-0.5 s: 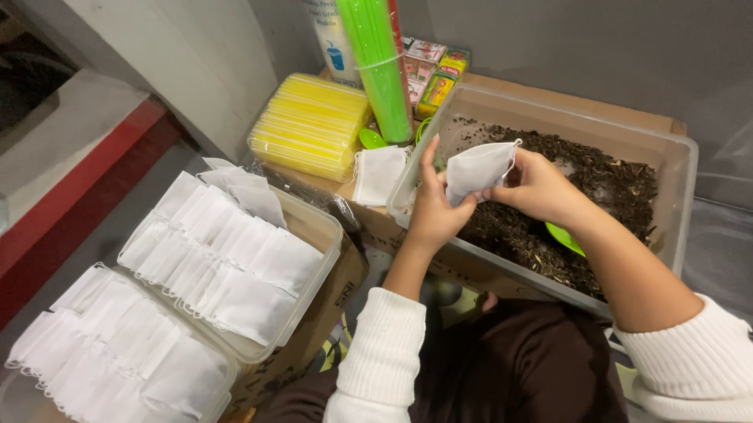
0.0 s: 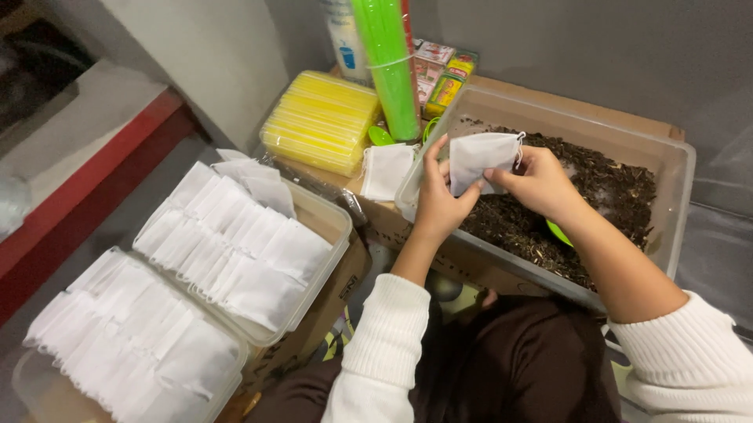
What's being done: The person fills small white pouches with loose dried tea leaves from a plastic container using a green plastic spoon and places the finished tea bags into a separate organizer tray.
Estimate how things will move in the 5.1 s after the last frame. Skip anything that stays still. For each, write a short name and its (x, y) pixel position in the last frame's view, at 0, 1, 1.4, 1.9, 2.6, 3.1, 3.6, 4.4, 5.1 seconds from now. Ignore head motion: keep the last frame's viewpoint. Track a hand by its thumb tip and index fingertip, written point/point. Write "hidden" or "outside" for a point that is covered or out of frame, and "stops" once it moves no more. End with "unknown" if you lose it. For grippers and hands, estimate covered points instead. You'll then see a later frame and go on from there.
white drawstring tea pouch: (482, 160) (328, 286) (285, 315) (297, 302) (282, 208) (288, 202) (277, 196) (290, 203) (290, 203)
left hand: (482, 183)/(447, 135) (302, 274)/(319, 267) (240, 311)/(234, 278) (239, 302)/(237, 288) (300, 298)/(288, 275) (311, 302)/(297, 277) (311, 303)/(297, 284) stops
right hand: (484, 174)/(486, 163) (352, 267)/(354, 266) (310, 293)/(313, 294) (322, 274)/(323, 266) (310, 198)/(296, 174) (303, 202)/(295, 183) (287, 198)/(278, 175) (327, 155)/(321, 150) (393, 193)/(394, 197)

